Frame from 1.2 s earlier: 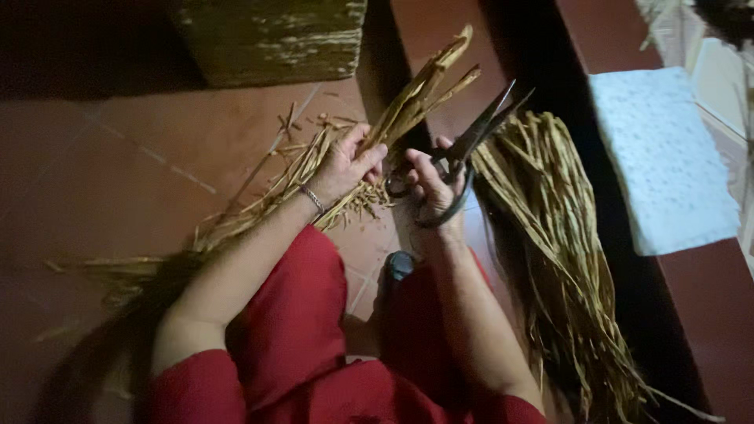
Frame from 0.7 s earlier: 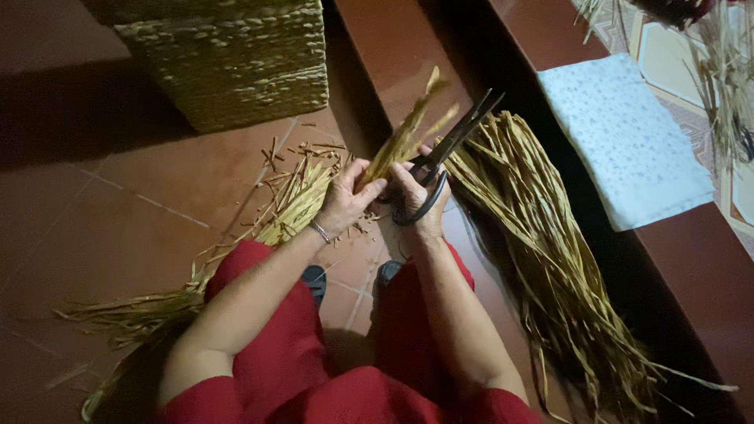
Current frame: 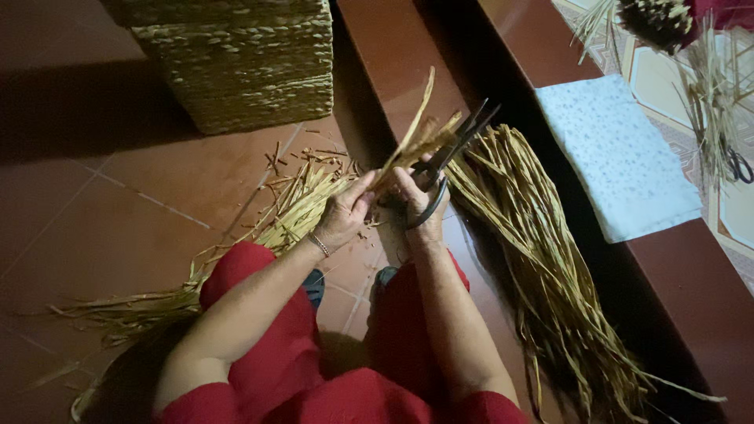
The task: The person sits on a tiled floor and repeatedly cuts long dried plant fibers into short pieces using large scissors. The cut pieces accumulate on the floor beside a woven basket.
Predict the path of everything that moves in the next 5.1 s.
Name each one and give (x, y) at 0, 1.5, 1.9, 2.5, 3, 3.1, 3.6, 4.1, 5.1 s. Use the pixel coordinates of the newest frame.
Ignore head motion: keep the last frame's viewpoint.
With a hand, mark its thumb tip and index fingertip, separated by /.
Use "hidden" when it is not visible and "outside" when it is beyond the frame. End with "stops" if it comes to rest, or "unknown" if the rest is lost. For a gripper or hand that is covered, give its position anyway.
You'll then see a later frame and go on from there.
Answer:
large black scissors: (441, 160) (389, 165) (389, 166) (379, 170) (392, 170) (391, 173) (392, 175) (390, 175) (422, 166)
small bunch of dried brown fibers: (386, 177) (366, 185) (361, 186) (357, 183) (340, 180) (340, 180) (341, 182) (341, 182) (357, 196)
left hand: (369, 194)/(373, 170) (374, 180)/(367, 158) (368, 179)/(367, 184) (367, 172)/(368, 167) (350, 158)/(350, 163) (352, 160)/(355, 163) (352, 165)/(353, 166) (352, 164)/(352, 168) (370, 188)/(375, 179)
right hand: (401, 172)/(418, 162) (364, 197)/(373, 174) (363, 190)/(372, 170) (362, 194)/(366, 171) (390, 178)/(378, 178) (388, 180)/(379, 175) (396, 181)/(382, 176) (396, 186)/(381, 180) (387, 180)/(402, 166)

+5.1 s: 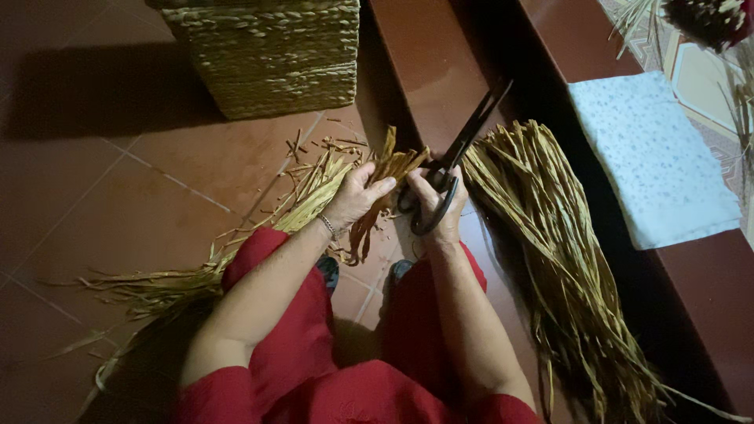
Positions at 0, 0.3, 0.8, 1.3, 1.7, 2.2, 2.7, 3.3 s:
large black scissors: (449, 161) (439, 160) (441, 164) (438, 161) (433, 163) (431, 162) (447, 163) (439, 161)
small bunch of dried brown fibers: (379, 188) (383, 188) (384, 190) stops
right hand: (412, 174)/(428, 160) (404, 178)/(422, 160) (407, 174)/(421, 160) (403, 178)/(420, 157) (400, 181)/(418, 158) (395, 182)/(410, 163) (416, 178)/(429, 171) (400, 184)/(418, 159)

